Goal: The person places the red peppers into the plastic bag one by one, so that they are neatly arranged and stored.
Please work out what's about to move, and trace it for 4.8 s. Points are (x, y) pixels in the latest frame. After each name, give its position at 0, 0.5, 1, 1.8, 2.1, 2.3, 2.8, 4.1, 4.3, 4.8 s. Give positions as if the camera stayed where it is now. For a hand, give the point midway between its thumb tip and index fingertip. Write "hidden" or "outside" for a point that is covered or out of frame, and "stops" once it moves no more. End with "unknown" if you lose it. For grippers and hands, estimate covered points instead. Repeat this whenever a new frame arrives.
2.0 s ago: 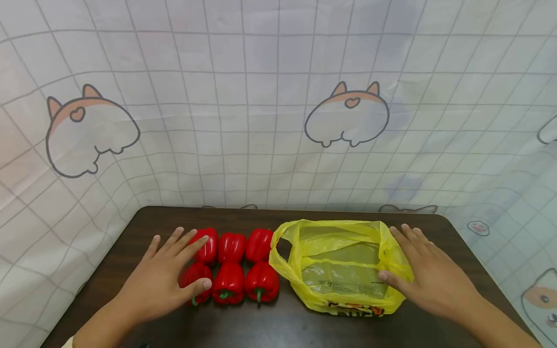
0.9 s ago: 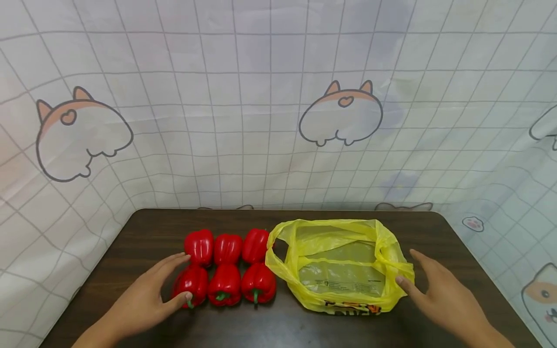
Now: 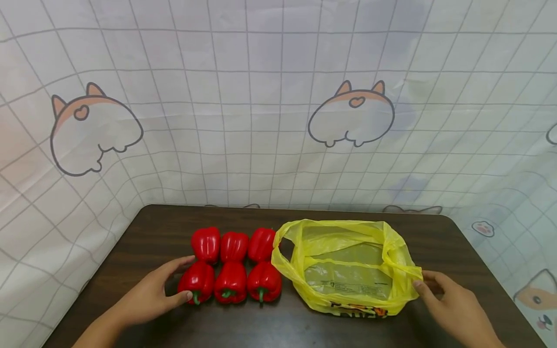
red bell pepper: (198, 282) (197, 281) (196, 283) (198, 272) (204, 269) (210, 268) (229, 270) (259, 269) (263, 268) (276, 267)
left hand: (199, 271) (199, 272) (197, 274) (197, 263) (203, 261) (208, 260) (227, 262) (253, 260) (257, 259) (272, 259)

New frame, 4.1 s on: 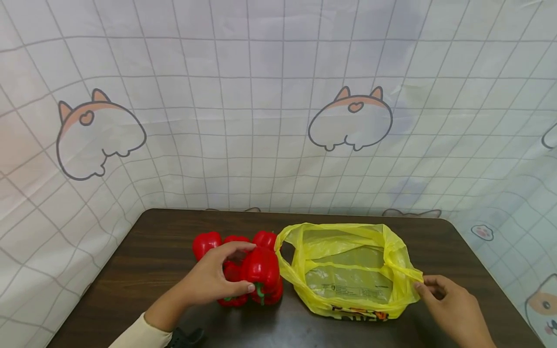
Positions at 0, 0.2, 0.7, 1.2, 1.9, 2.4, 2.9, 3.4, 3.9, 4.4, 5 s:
red bell pepper: (260, 271) (264, 270) (278, 269) (294, 268) (309, 268) (318, 268) (323, 272) (323, 273) stops
left hand: (254, 262) (259, 262) (273, 261) (287, 260) (304, 261) (312, 261) (319, 264) (319, 267) (319, 269) (319, 270) (310, 268)

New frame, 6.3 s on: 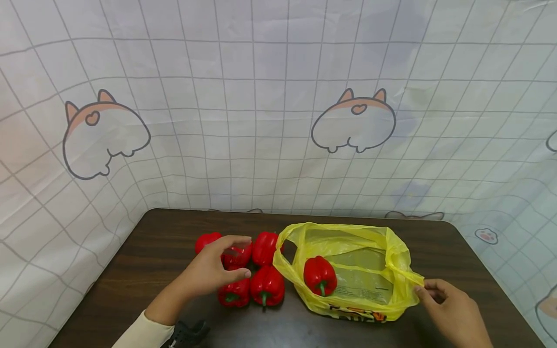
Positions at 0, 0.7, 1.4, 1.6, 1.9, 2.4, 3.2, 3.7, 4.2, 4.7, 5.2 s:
red bell pepper: (207, 244) (207, 244) (207, 244) (207, 244) (211, 250) (210, 249) (210, 250) (208, 246) (209, 238) (220, 233) (232, 231)
left hand: (252, 253) (222, 247) (210, 244) (208, 245) (208, 246) (209, 247) (211, 248) (207, 244) (207, 236) (218, 232) (229, 230)

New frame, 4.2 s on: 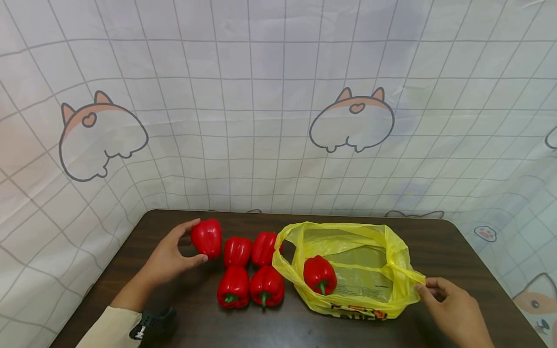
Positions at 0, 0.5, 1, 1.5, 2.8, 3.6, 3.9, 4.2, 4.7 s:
red bell pepper: (207, 239) (218, 235) (230, 232) (245, 231) (272, 233) (291, 234) (297, 233) (305, 234) (313, 234)
left hand: (206, 237) (217, 233) (228, 230) (242, 230) (269, 231) (285, 231) (292, 231) (300, 231) (308, 231)

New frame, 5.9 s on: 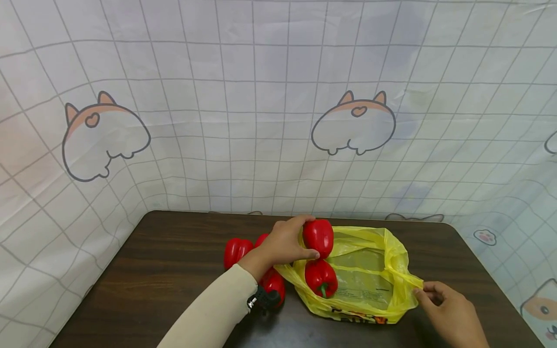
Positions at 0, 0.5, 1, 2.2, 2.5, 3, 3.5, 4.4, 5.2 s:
left hand: (314, 233) (309, 234) (308, 234) (285, 243) (276, 246) (257, 257) (245, 267) (232, 277) (231, 283)

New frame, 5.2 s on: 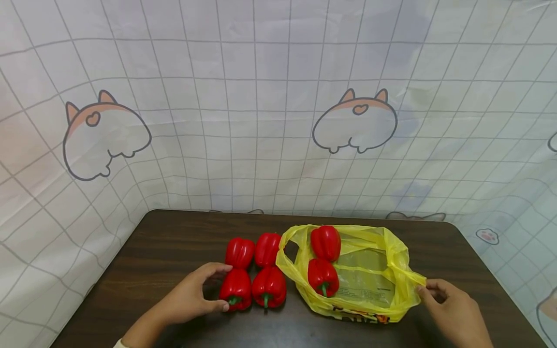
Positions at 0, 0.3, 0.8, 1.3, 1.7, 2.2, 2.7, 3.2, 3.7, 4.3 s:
red bell pepper: (236, 289) (235, 290) (236, 291) (235, 284) (244, 276) (267, 271) (288, 270) (302, 269) (317, 271) (334, 273)
left hand: (232, 282) (232, 282) (234, 283) (232, 277) (240, 270) (261, 266) (281, 264) (294, 264) (308, 266) (325, 268)

